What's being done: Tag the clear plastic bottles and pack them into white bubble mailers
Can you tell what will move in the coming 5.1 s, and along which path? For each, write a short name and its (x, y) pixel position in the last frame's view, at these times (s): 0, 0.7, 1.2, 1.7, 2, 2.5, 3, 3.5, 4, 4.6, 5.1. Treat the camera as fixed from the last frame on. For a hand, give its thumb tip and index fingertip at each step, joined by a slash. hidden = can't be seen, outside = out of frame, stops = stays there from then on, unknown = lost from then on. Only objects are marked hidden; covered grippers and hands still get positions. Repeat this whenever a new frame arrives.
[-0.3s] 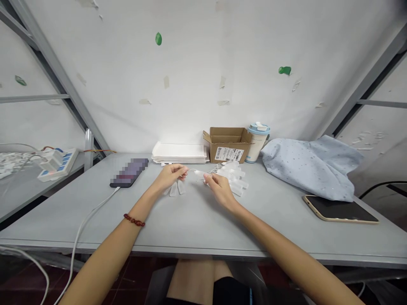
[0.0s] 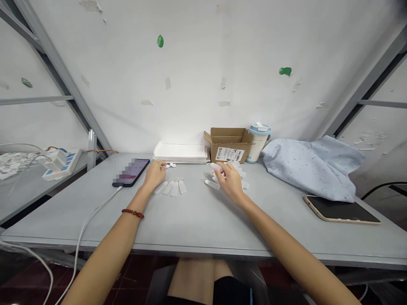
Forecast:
clear plastic bottle with white cap: (216, 167) (225, 169) (223, 170) hidden hidden hidden hidden hidden hidden hidden hidden
clear plastic bottle: (182, 187) (182, 187) (182, 187) (182, 187) (181, 186) (189, 186) (194, 185) stops
small white cap: hidden hidden hidden (173, 166) (176, 166) (180, 169) (183, 172) (190, 173) stops
left hand: (164, 167)/(168, 165) (166, 170)/(171, 168) (164, 174)/(168, 173) (177, 169)/(175, 165) (179, 167)/(178, 164) (184, 168)/(181, 166) (185, 170)/(183, 168) (190, 173)/(190, 170) (193, 175)/(193, 171) stops
right hand: (216, 169)/(214, 165) (226, 170)/(223, 165) (221, 170)/(220, 166) (184, 202)/(180, 189) (183, 201)/(179, 190) (187, 198)/(187, 193) (192, 196)/(191, 194) (192, 195)/(188, 191) (194, 192)/(190, 191) (196, 189)/(201, 185) (196, 188)/(200, 186)

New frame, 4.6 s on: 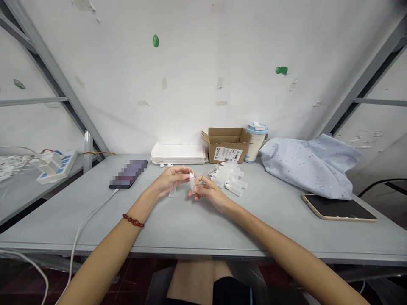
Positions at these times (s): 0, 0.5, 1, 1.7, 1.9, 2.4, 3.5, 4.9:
left hand: (191, 176)/(193, 173) (190, 176)/(191, 172) (191, 174)/(192, 174) (190, 177)/(193, 172) (191, 176)/(192, 175) (189, 178)/(191, 171) (192, 175)/(188, 182) (195, 174)/(191, 185)
right hand: (193, 190)/(199, 186) (193, 189)/(198, 186) (194, 187)/(199, 186) (195, 188)/(199, 186) (195, 187)/(200, 186) (196, 187)/(200, 186) (198, 183)/(197, 178) (200, 180)/(198, 178)

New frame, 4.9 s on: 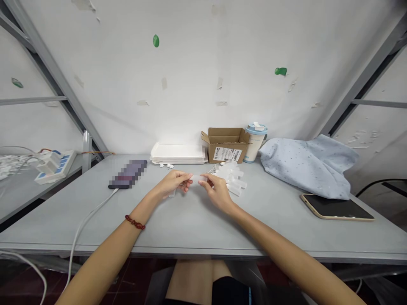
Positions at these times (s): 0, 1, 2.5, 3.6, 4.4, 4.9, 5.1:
clear plastic bottle: (197, 179) (198, 179) (208, 170) (220, 169) hidden hidden hidden
clear plastic bottle: (172, 194) (172, 194) (172, 194) (172, 194) (171, 192) (182, 189) (188, 188)
small white cap: (191, 178) (193, 178) (203, 169) hidden hidden hidden hidden
left hand: (195, 174)/(190, 185) (196, 174)/(191, 187) (171, 168)/(174, 168) (172, 169)/(177, 171) (176, 173)/(181, 171) (179, 168)/(180, 168) (181, 171)/(181, 169)
right hand: (200, 180)/(198, 178) (202, 179)/(199, 180) (210, 170)/(208, 167) (218, 172)/(215, 170) (177, 196)/(171, 189) (186, 195)/(183, 197) (192, 196)/(187, 196)

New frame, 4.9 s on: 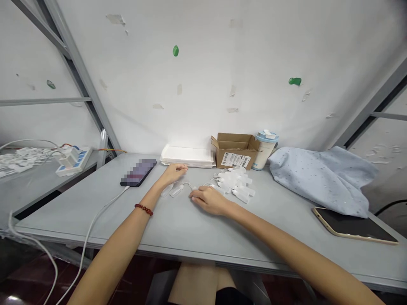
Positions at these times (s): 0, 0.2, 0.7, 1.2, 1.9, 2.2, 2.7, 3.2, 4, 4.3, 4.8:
clear plastic bottle: (192, 191) (198, 190) (198, 191) (204, 184) (201, 188) (202, 186) (205, 187) (207, 185) stops
small white cap: (186, 168) (188, 172) (189, 179) (190, 178) (199, 181) stops
left hand: (188, 170)/(188, 171) (190, 173)/(190, 172) (192, 182)/(190, 182) (194, 176)/(190, 176) (204, 180)/(198, 186) (202, 179)/(200, 184) (202, 184)/(202, 185) (205, 182)/(202, 188) (205, 184)/(204, 186) (204, 179)/(198, 188) (204, 181)/(199, 189)
right hand: (193, 198)/(190, 200) (199, 199)/(194, 199) (197, 202)/(193, 201) (202, 194)/(198, 191) (205, 199)/(199, 199) (206, 194)/(204, 192) (209, 185)/(211, 185) (211, 182)/(212, 184) (212, 180)/(212, 185) (208, 186)/(209, 183) (209, 185)/(208, 185)

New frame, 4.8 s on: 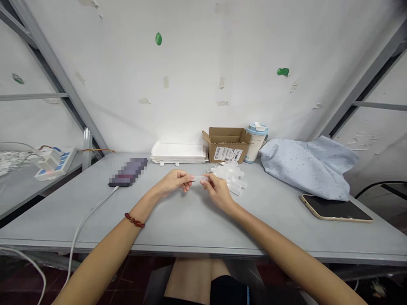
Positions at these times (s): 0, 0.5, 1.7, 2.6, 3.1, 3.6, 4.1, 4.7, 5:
clear plastic bottle: (198, 179) (199, 178) (199, 180) (199, 181) (207, 171) (218, 171) hidden hidden hidden
small white cap: (193, 179) (194, 178) (194, 179) (194, 180) (202, 170) hidden hidden hidden hidden
left hand: (196, 176)/(191, 185) (196, 175)/(195, 181) (197, 180)/(193, 188) (197, 178)/(192, 187) (162, 166)/(166, 166) (160, 168)/(167, 165) (163, 171)/(167, 171) (172, 167)/(172, 167) (178, 168)/(173, 165)
right hand: (202, 181)/(200, 180) (204, 178)/(202, 179) (204, 177)/(210, 188) (202, 180)/(204, 189) (210, 173)/(207, 170) (217, 172)/(214, 165) (204, 181)/(201, 176) (200, 190)/(198, 188) (191, 193)/(186, 189)

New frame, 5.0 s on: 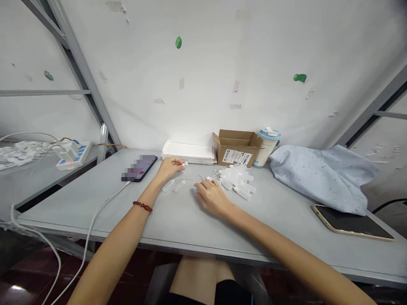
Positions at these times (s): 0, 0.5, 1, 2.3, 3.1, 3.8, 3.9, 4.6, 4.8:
clear plastic bottle: (179, 186) (179, 188) (195, 180) (198, 178) (201, 180) stops
small white cap: (184, 164) (186, 164) (186, 165) (195, 174) (198, 176) stops
left hand: (188, 167)/(183, 164) (191, 168)/(185, 164) (191, 168)/(186, 165) (196, 173)/(196, 172) (198, 177)/(198, 174) (200, 175)/(198, 182) (200, 177)/(200, 181) (201, 179)/(202, 179) (201, 174)/(200, 182)
right hand: (199, 193)/(195, 189) (178, 190)/(176, 188) (193, 189)/(190, 188) (203, 189)/(197, 187) (207, 184)/(205, 183) (207, 184)/(207, 183) (208, 183)/(208, 181) stops

